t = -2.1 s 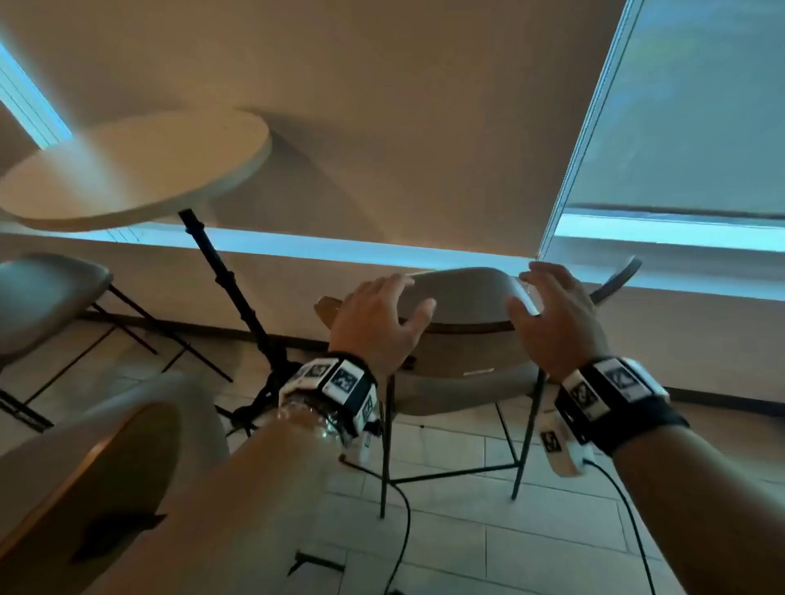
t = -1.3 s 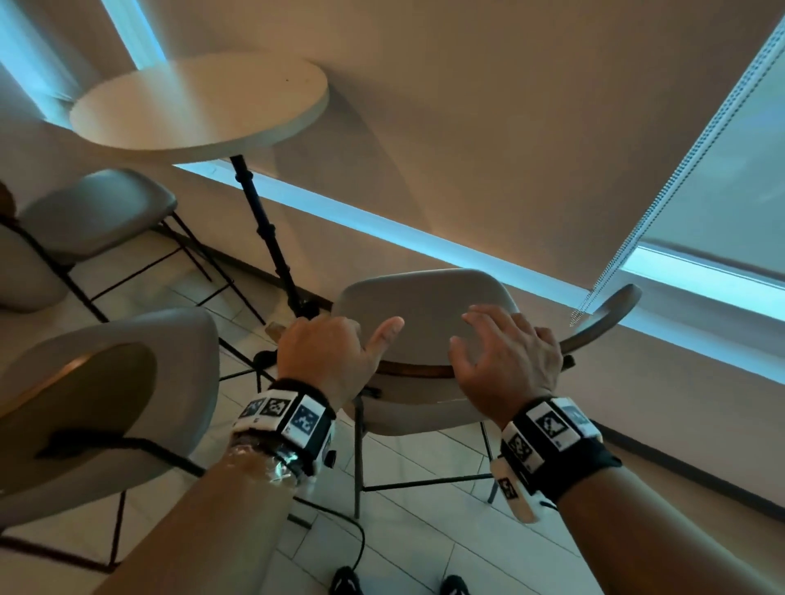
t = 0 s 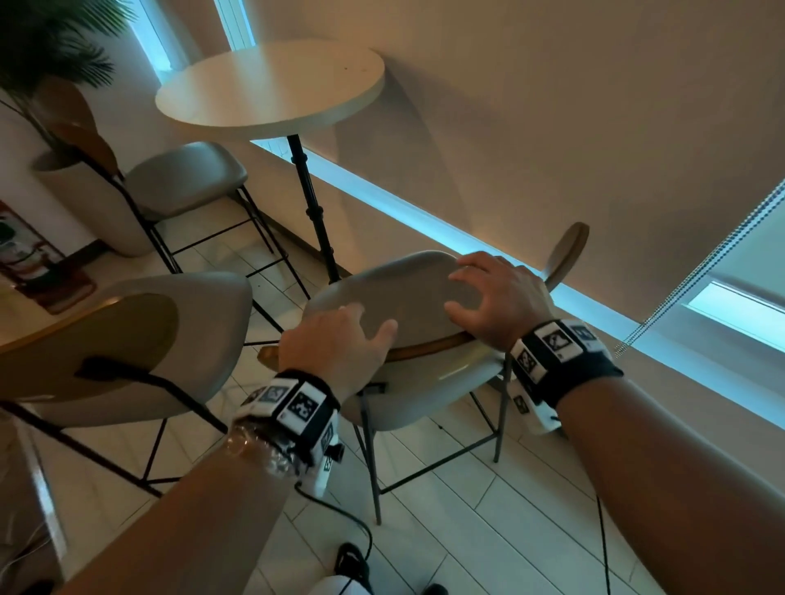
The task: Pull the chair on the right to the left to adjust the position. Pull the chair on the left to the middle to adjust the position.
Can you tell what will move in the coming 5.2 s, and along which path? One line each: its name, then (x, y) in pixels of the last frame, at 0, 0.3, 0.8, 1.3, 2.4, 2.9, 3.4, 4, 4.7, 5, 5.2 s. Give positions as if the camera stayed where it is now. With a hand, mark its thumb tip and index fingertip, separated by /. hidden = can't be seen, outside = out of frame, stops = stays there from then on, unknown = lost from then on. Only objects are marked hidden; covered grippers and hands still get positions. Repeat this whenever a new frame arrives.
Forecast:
grey bar chair with wooden backrest: (411, 343) (407, 335) (416, 330) (423, 309) (414, 300) stops
grey bar chair with wooden backrest: (135, 350) (135, 350) (135, 350) (135, 350) (135, 350) (135, 350) (135, 350) (130, 339) (131, 314) (124, 311) (124, 323)
left hand: (398, 319)/(364, 309) (395, 308)/(364, 301) (439, 292)/(403, 290) (444, 256)/(415, 262) unknown
right hand: (445, 303)/(451, 279) (440, 290)/(448, 269) (477, 272)/(473, 254) (481, 235)/(475, 227) unknown

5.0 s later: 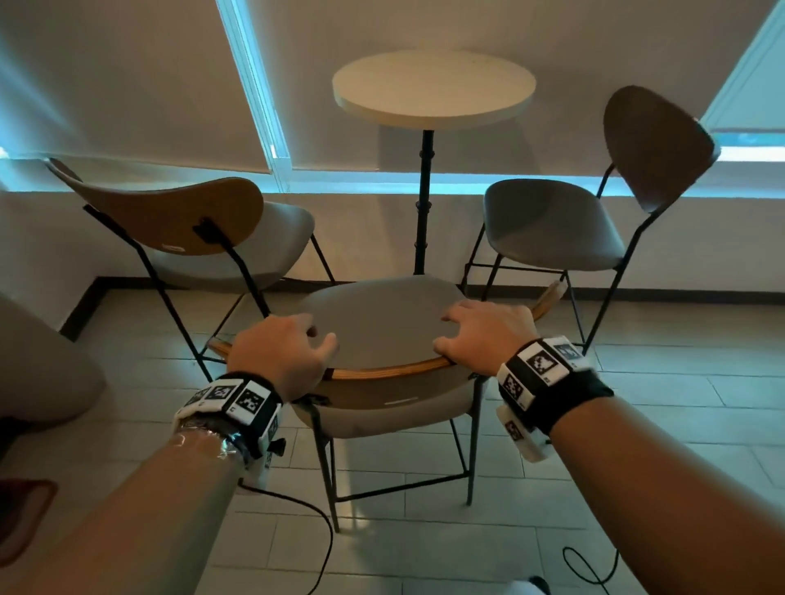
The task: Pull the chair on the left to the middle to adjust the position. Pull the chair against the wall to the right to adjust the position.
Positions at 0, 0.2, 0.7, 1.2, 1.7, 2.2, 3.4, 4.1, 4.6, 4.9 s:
grey bar chair with wooden backrest: (386, 356) (397, 364) (417, 351) (420, 345) (421, 341) stops
grey bar chair with wooden backrest: (223, 245) (223, 245) (223, 245) (223, 245) (223, 245) (223, 245) (223, 245) (236, 249) (234, 254) (238, 257)
left hand: (337, 333)/(318, 345) (331, 336)/(318, 346) (379, 315)/(366, 319) (383, 307)/(372, 307) (381, 300)/(366, 284) unknown
right hand: (433, 338)/(442, 316) (427, 365)/(445, 337) (483, 318)/(489, 311) (487, 310)/(494, 306) (488, 306)/(502, 272) unknown

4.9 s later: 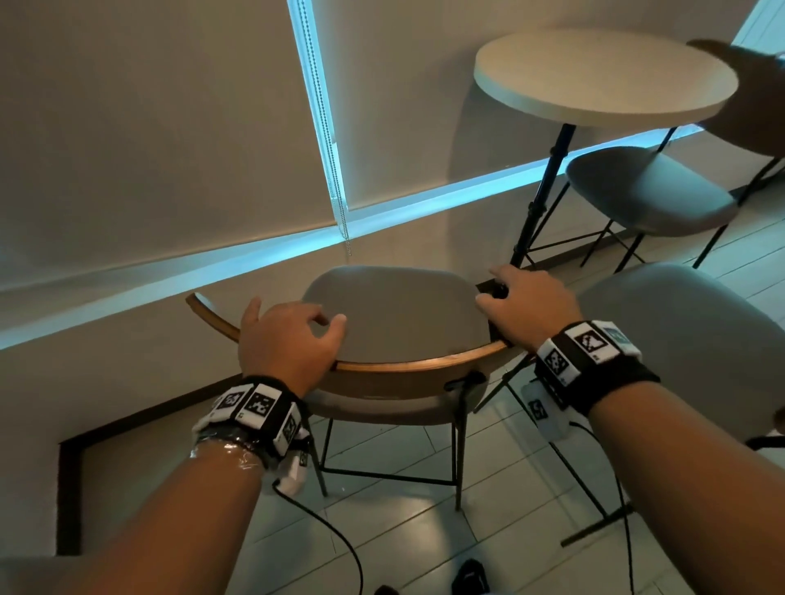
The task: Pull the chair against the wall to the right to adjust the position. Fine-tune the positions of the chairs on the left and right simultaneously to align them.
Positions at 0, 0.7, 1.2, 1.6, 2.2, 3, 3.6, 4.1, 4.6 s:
grey bar chair with wooden backrest: (395, 343) (391, 321) (383, 307) (379, 292) (381, 284) (387, 274) (389, 271) (397, 281) (397, 281)
left hand: (341, 313)/(330, 323) (303, 248)/(309, 248) (307, 239)/(307, 239) (293, 208)/(294, 214) (300, 199)/(301, 208) (304, 179)/(306, 193) (308, 176)/(308, 193) unknown
right hand: (476, 292)/(483, 269) (403, 308)/(426, 275) (361, 279)/(399, 263) (336, 264)/(363, 248) (320, 250)/(348, 238) (323, 232)/(345, 221) (334, 229)/(354, 219) (501, 456)/(510, 465) (555, 449)/(556, 460)

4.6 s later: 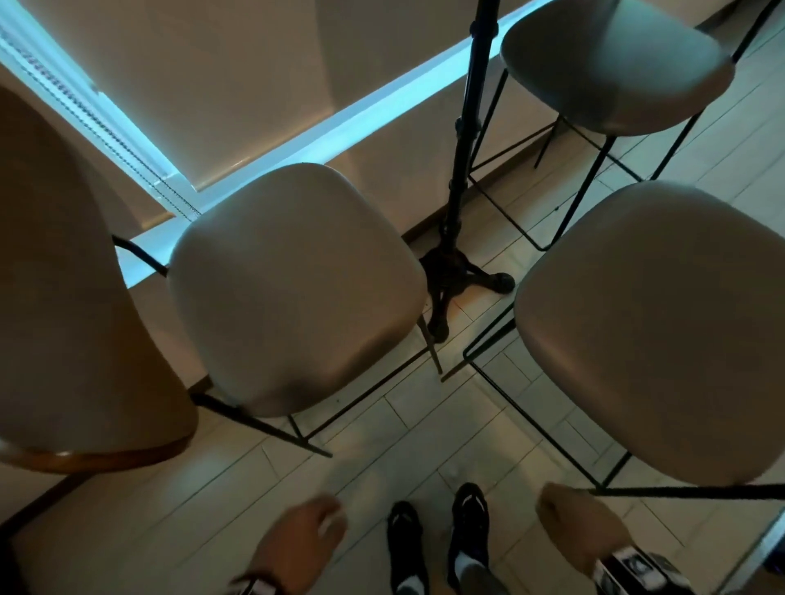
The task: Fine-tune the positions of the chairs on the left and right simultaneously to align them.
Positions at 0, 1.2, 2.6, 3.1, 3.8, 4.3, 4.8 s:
grey bar chair with wooden backrest: (662, 331) (645, 308) (642, 303) (645, 305) (643, 303) (668, 315) (668, 315)
grey bar chair with wooden backrest: (294, 288) (284, 284) (282, 282) (282, 285) (283, 283) (314, 302) (314, 302)
left hand: (353, 514)/(352, 506) (408, 333)/(389, 284) (403, 313)/(382, 274) (398, 315)/(380, 276) (402, 310)/(381, 274) (409, 339)/(396, 297) unknown
right hand: (536, 505)/(539, 520) (516, 318)/(553, 282) (518, 307)/(547, 280) (519, 308)/(547, 280) (512, 319)/(538, 284) (527, 353)/(530, 312) unknown

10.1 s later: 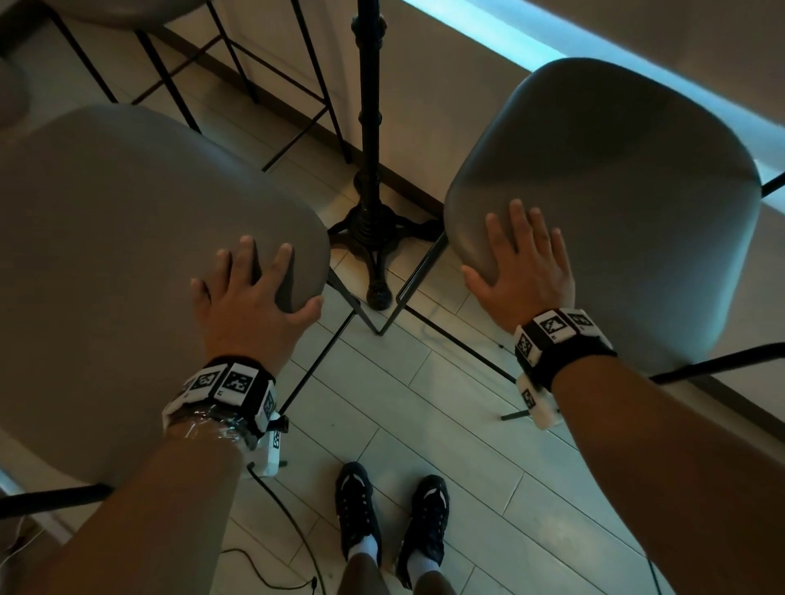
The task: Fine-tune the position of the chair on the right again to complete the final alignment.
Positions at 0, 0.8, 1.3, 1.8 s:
left hand: (318, 300)/(283, 246) (322, 302)/(291, 252) stops

